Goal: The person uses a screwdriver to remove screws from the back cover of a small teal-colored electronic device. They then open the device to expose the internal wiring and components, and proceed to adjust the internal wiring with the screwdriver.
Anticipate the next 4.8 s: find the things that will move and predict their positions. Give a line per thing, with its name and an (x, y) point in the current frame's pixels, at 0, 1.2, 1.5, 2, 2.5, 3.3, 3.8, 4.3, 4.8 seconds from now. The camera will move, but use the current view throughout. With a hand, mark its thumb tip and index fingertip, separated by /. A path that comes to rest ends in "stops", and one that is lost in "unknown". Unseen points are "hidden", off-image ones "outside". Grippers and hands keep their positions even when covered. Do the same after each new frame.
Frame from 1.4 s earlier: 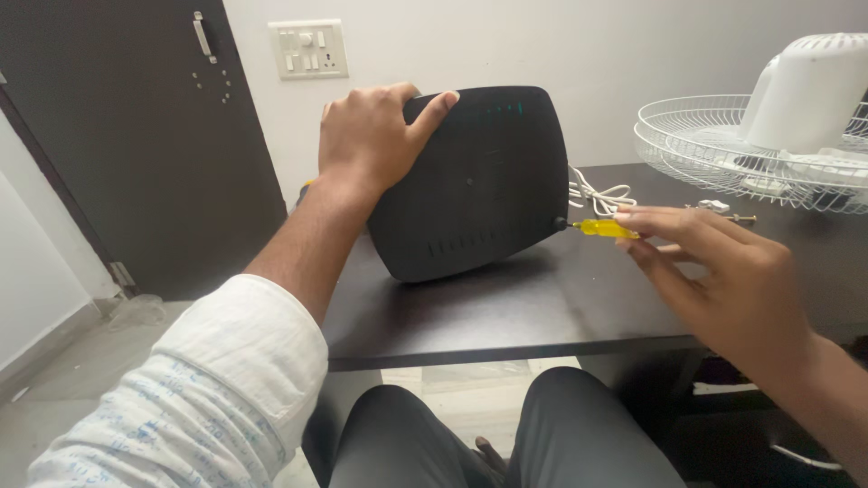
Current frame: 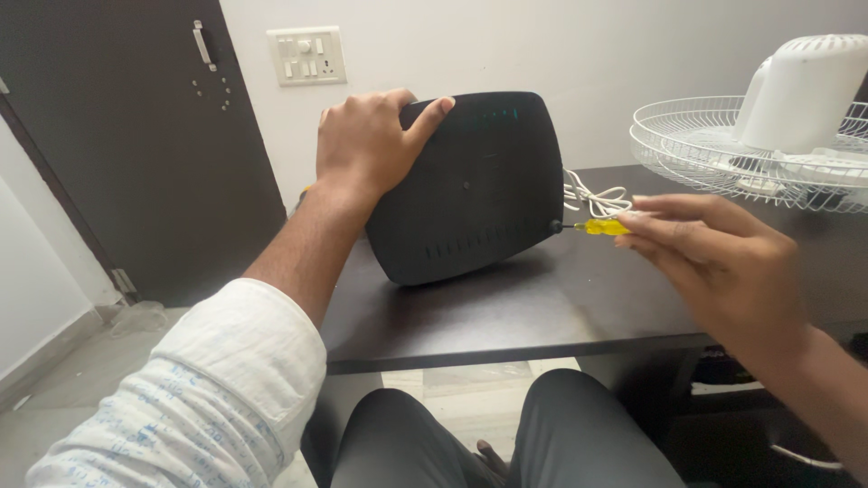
yellow screwdriver: (601, 226) (590, 240) (595, 236) (596, 231) (603, 257) (590, 248) (636, 207) (577, 224) (580, 223)
black rubber foot with screw: (555, 226) (555, 226) (555, 226) (555, 226) (555, 226) (555, 226) (555, 226) (549, 244) (550, 242)
right hand: (634, 247)/(628, 214) (606, 275)/(600, 238) (607, 257)/(601, 219) (602, 249)/(605, 208) (576, 276)/(577, 249) (593, 275)/(578, 241) (581, 233)/(596, 211) (540, 267)/(563, 241) (554, 254)/(570, 235)

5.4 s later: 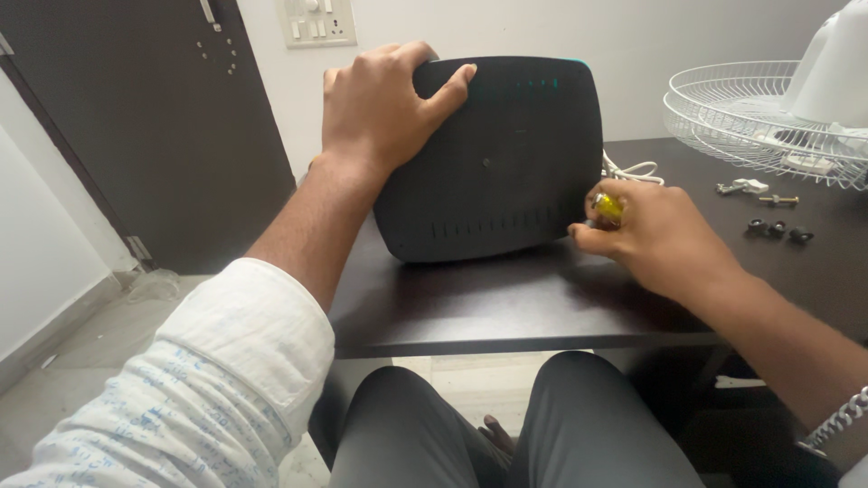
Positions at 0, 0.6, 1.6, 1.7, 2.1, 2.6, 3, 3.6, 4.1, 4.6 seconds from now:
yellow screwdriver: (606, 207) (785, 175) (818, 198) (830, 192) (816, 147) (655, 150) (671, 158) (689, 198) (697, 217) outside
black vented cover: (488, 161) (498, 156) (498, 156) (498, 156) (498, 156) (495, 160) (501, 169) (474, 204) (410, 319) (727, 316)
black rubber foot with screw: (657, 201) (730, 181) (790, 211) (785, 221) stops
left hand: (466, 74)/(428, 67) (561, 43)/(545, 18) (739, 226)/(718, 222) (744, 229)/(723, 225) (710, 127)/(697, 113) (373, 177)/(344, 132) (399, 203)/(378, 161) (322, 241)/(318, 216) (238, 312)/(269, 291) (561, 316)/(594, 303)
right hand: (571, 235)/(598, 221) (729, 203)/(730, 201) (789, 220)/(766, 209) (790, 214)/(773, 208) (750, 166)/(745, 162) (600, 169)/(615, 151) (612, 178)/(625, 165) (613, 230)/(617, 212) (642, 249)/(631, 241) (825, 245)/(829, 233)

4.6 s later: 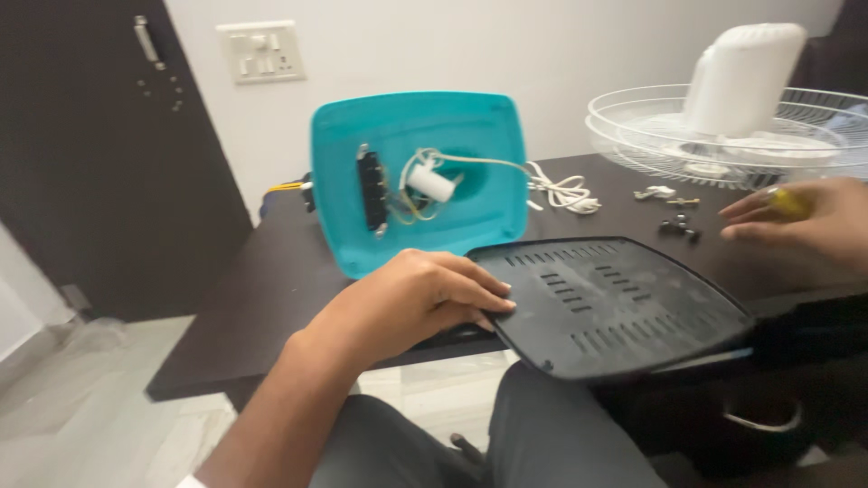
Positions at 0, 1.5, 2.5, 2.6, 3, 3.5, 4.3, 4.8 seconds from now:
yellow screwdriver: (787, 202) (683, 164) (664, 174) (631, 178) (554, 225) (704, 158) (637, 168) (569, 221)
black vented cover: (608, 304) (644, 290) (648, 294) (647, 293) (640, 302) (645, 297) (649, 297) (642, 301)
black rubber foot with screw: (666, 228) (666, 228) (582, 238) (572, 239) (530, 244) stops
black rubber foot with screw: (678, 229) (678, 229) (678, 229) (678, 229) (678, 229) (678, 229) (600, 199) (550, 248)
left hand: (484, 318)/(512, 304) (531, 330)/(526, 305) (536, 330)/(529, 307) (535, 329)/(529, 308) (535, 331)/(531, 307) (536, 332)/(530, 308) (532, 319)/(530, 301) (530, 322)/(527, 302)
right hand: (724, 233)/(729, 222) (651, 197)/(653, 189) (644, 208)/(664, 191) (616, 214)/(622, 194) (545, 254)/(539, 223) (678, 186)/(691, 184) (610, 208)/(613, 195) (551, 251)/(557, 236)

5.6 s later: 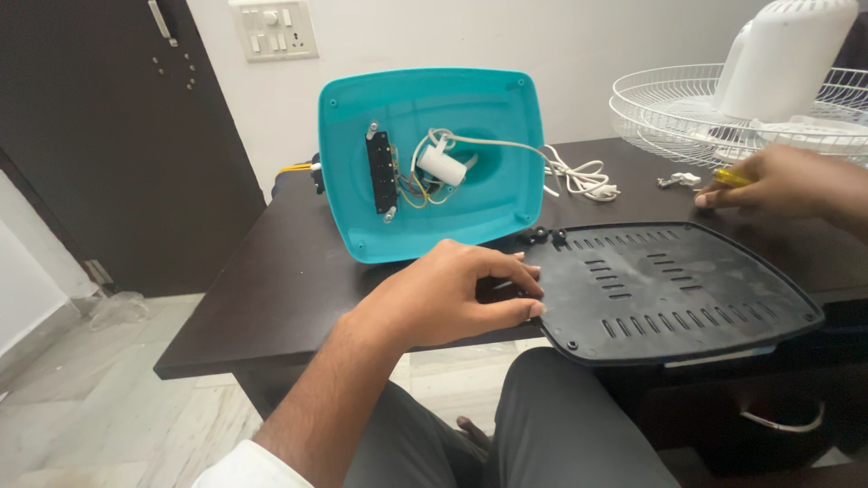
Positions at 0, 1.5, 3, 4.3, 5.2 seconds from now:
yellow screwdriver: (731, 178) (538, 223) (789, 224) (493, 153) (457, 167)
black vented cover: (662, 291) (637, 299) (748, 247) (659, 228) (659, 228)
teal fan base: (430, 164) (430, 164) (430, 164) (424, 166) (448, 169)
black rubber foot with screw: (703, 203) hidden (677, 201) hidden hidden
left hand: (536, 315)/(535, 295) (537, 319)/(533, 294) (665, 329)/(660, 247) (341, 152)/(285, 96) (395, 150)/(364, 122)
right hand: (703, 207)/(720, 204) (547, 250)/(527, 218) (742, 256)/(753, 238) (441, 160)/(449, 167) (407, 161)/(427, 154)

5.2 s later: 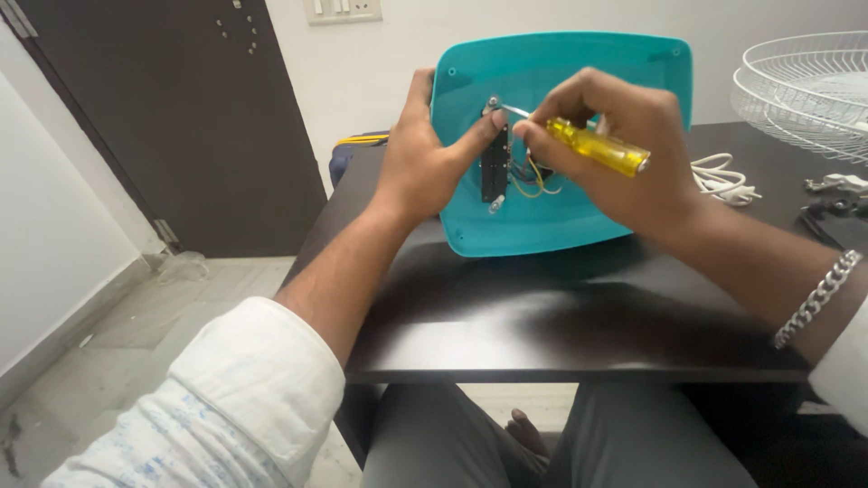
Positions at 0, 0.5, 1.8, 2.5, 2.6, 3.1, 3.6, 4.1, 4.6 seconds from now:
yellow screwdriver: (580, 141) (564, 160) (575, 126) (571, 133) (566, 128) (535, 103) (522, 101) (521, 121) (548, 87)
teal fan base: (559, 144) (564, 139) (572, 142) (568, 143) (566, 141) (556, 143) (554, 144) (566, 145) (584, 145)
left hand: (501, 119)/(465, 86) (504, 121)/(468, 79) (507, 134)/(454, 41) (498, 112)/(459, 65) (497, 112)/(450, 60) (488, 114)/(497, 92) (487, 109)/(492, 95) (491, 110)/(494, 94) (500, 108)/(500, 96)
right hand: (521, 132)/(544, 125) (524, 156)/(545, 132) (544, 134)/(541, 106) (532, 139)/(539, 113) (527, 132)/(533, 102) (497, 115)/(513, 60) (501, 128)/(518, 75) (503, 130)/(475, 68) (526, 86)/(520, 93)

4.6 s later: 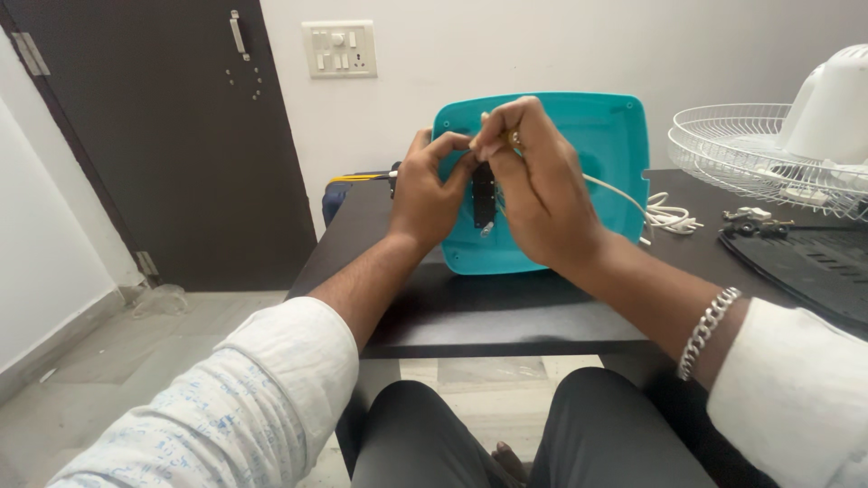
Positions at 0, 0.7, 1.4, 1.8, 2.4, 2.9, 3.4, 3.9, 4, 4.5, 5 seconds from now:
yellow screwdriver: (510, 140) (518, 133) (512, 158) (502, 149) (487, 135) (500, 127) (492, 137) (483, 147) (487, 146) (490, 145) (499, 143)
teal fan base: (541, 183) (542, 183) (543, 182) (542, 181) (541, 182) (536, 183) (534, 184) (531, 180) (530, 180) stops
right hand: (495, 138)/(491, 143) (524, 133)/(507, 127) (505, 157)/(494, 162) (505, 100)/(500, 157) (510, 95)/(488, 128) (462, 145)/(483, 97) (470, 174)/(449, 147) (487, 156)/(467, 125) (490, 161)/(476, 125) (507, 157)/(488, 116) (496, 147)/(489, 107)

